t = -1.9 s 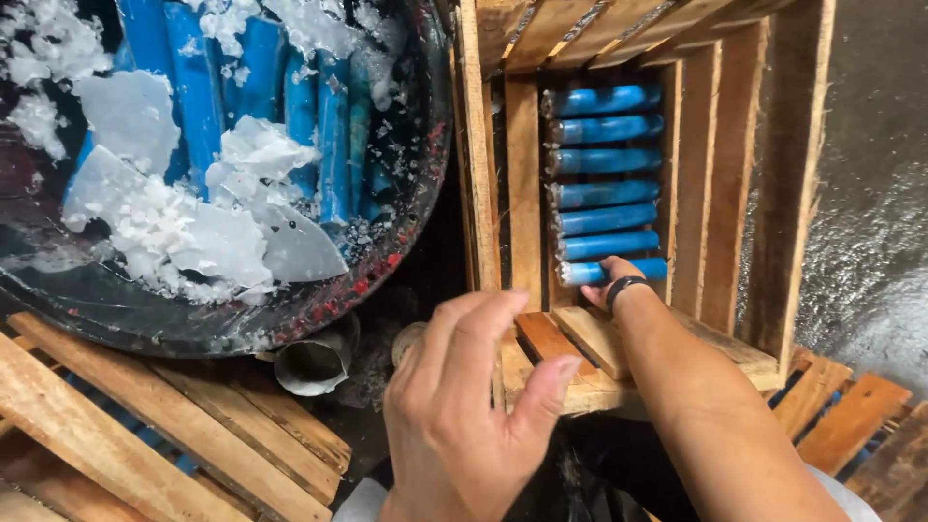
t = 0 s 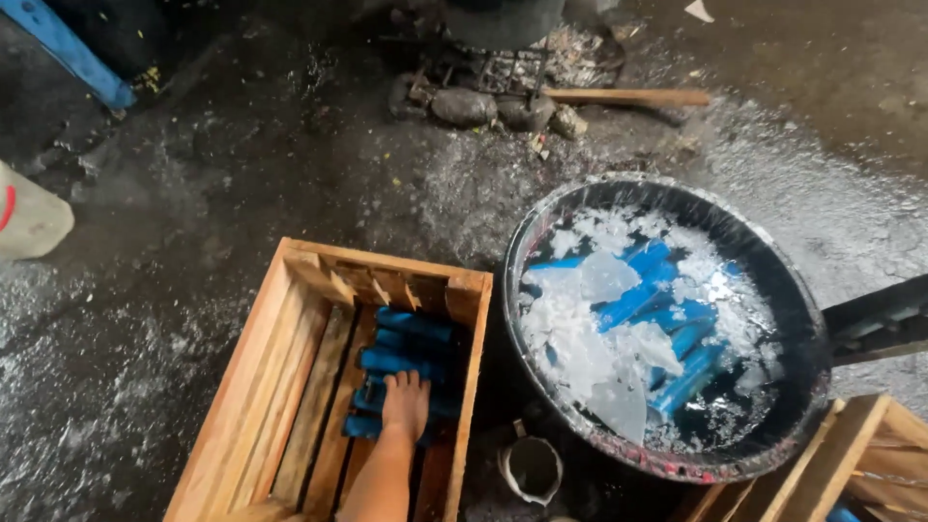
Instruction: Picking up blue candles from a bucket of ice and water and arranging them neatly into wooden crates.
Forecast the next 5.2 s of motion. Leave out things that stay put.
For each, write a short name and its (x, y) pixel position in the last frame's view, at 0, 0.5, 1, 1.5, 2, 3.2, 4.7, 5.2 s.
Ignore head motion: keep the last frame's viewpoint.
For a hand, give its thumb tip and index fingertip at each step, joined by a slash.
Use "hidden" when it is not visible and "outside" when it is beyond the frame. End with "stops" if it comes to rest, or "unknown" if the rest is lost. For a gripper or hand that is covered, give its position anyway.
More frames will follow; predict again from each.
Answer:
blue cylindrical candle mold: (406, 399) (401, 402) outside outside outside outside (544, 468) (557, 488)
left hand: (420, 395)/(420, 388) (395, 404)/(393, 394) outside outside outside outside (549, 469)/(536, 440) (562, 482)/(545, 442)

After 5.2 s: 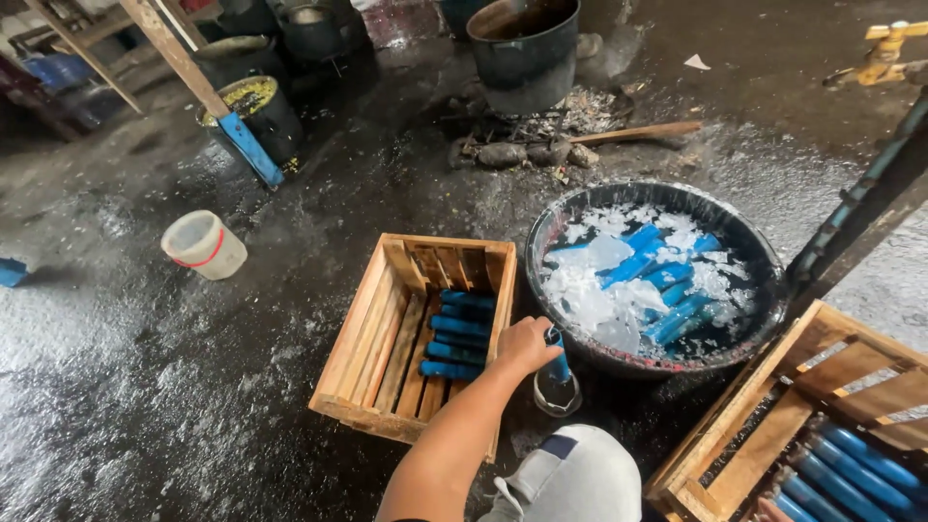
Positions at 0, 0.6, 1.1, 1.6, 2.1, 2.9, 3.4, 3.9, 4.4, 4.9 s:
blue cylindrical candle mold: (557, 357) (563, 346) (564, 338) (632, 302) (702, 311) (674, 281) (571, 348) (563, 367) (551, 358) (544, 348)
left hand: (558, 348)/(548, 330) (566, 339)/(552, 314) (569, 331)/(553, 308) (635, 294)/(618, 265) (711, 314)/(698, 290) (671, 271)/(651, 261) (573, 344)/(560, 324) (567, 369)/(557, 353) (552, 348)/(535, 347) (531, 335)/(514, 342)

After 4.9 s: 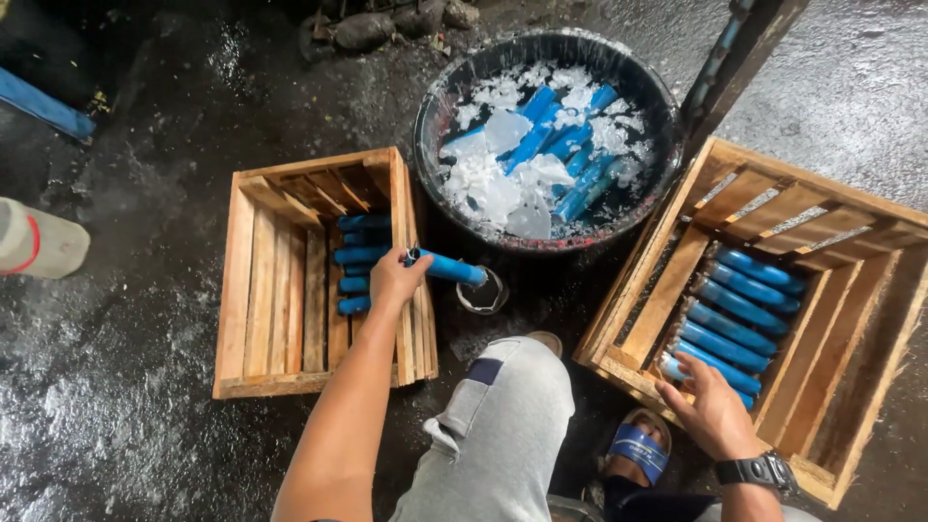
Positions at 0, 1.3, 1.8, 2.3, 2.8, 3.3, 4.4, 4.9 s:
blue cylindrical candle mold: (447, 268) (595, 173) (590, 190) (577, 164) (576, 155) (660, 209) (472, 273) (463, 266)
left hand: (429, 258)/(412, 271) (599, 164)/(576, 140) (596, 175)/(571, 159) (555, 146)/(529, 151) (536, 136)/(522, 137) (602, 173)/(598, 171) (477, 276)/(462, 259) (465, 263)/(446, 244)
right hand: (658, 385)/(675, 354) (656, 365)/(678, 330) (656, 365)/(677, 333) (651, 368)/(671, 338) (650, 383)/(667, 355) (678, 355)/(699, 339) stops

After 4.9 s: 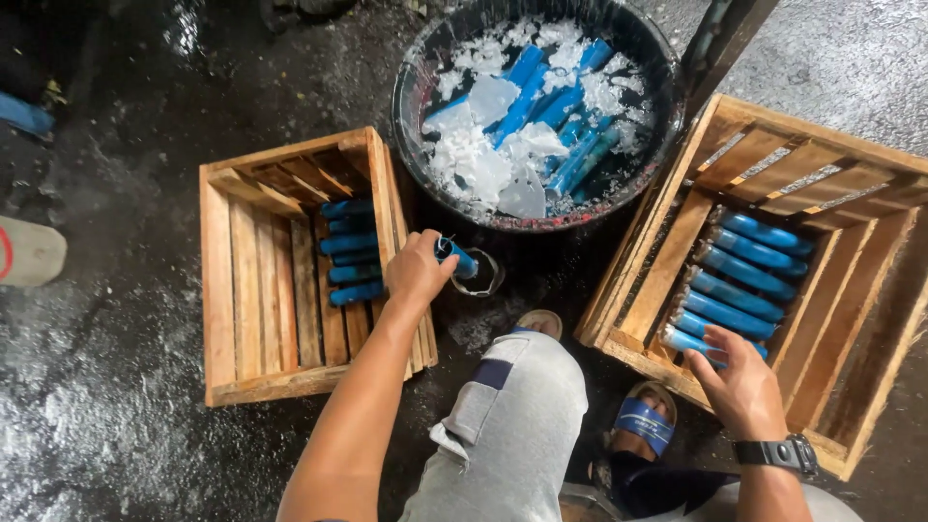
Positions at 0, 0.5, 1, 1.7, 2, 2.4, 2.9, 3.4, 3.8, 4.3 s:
blue cylindrical candle mold: (455, 258) (455, 240) (581, 156) (609, 161) (583, 150) (606, 148) (921, 337) (874, 270) (836, 171) (838, 136)
left hand: (458, 255)/(436, 235) (453, 234)/(430, 211) (567, 151)/(548, 128) (593, 157)/(567, 145) (556, 136)/(530, 140) (593, 142)/(576, 114) (820, 347)/(829, 294) (729, 228)/(717, 194) (723, 197)/(713, 174) (705, 188)/(686, 177)
right hand: (688, 350)/(707, 328) (695, 345)/(714, 322) (701, 335)/(725, 308) (841, 319)/(787, 292) (820, 315)/(790, 297) (685, 317)/(710, 300) (726, 313)/(771, 300) (757, 296)/(767, 311) (766, 240)/(765, 247) (781, 213)/(780, 237)

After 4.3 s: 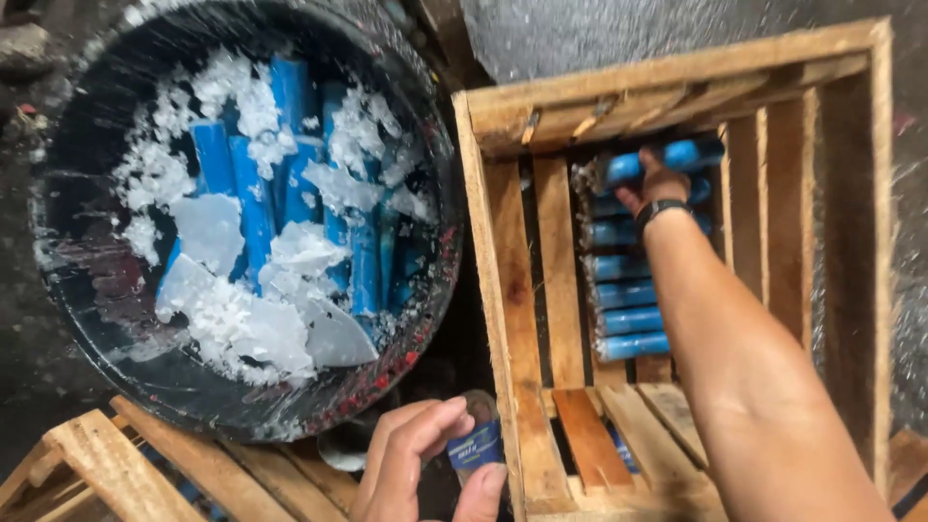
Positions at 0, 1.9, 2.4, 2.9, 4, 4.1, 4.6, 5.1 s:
blue cylindrical candle mold: outside outside (178, 520) outside hidden hidden hidden hidden
left hand: (492, 451)/(463, 399) (227, 478)/(221, 470) (229, 476)/(225, 459) outside unknown

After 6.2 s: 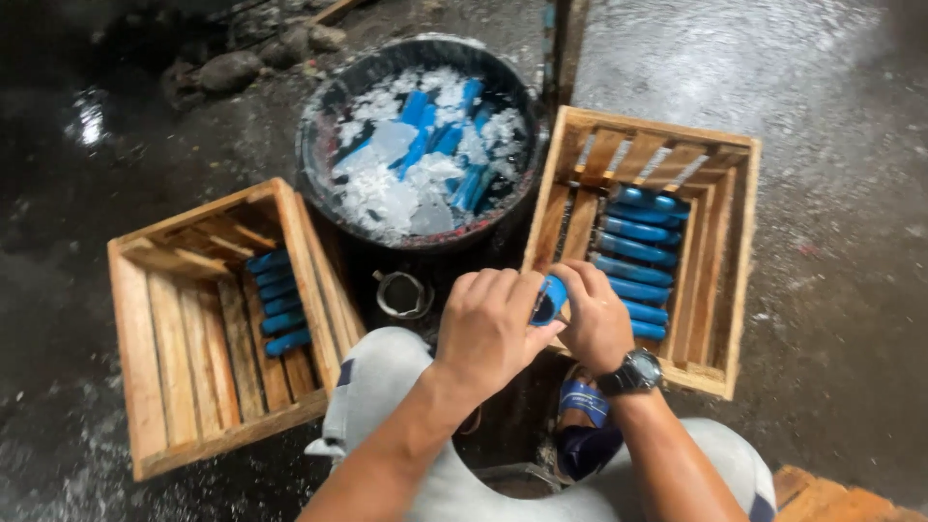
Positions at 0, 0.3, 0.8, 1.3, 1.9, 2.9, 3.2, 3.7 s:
blue cylindrical candle mold: (547, 300) (438, 263) (384, 277) (392, 281) (368, 273) (361, 253) (404, 191) (476, 167)
left hand: (554, 324)/(535, 281) (444, 281)/(420, 253) (387, 275)/(366, 265) (398, 283)/(380, 273) (369, 270)/(348, 254) (361, 247)/(337, 226) (403, 191)/(382, 172) (481, 162)/(466, 146)
right hand: (549, 307)/(551, 268) (575, 295)/(606, 241) (588, 284)/(623, 240) (583, 289)/(612, 246) (585, 286)/(616, 244) (592, 283)/(616, 246) (574, 294)/(587, 263) (563, 298)/(575, 273)

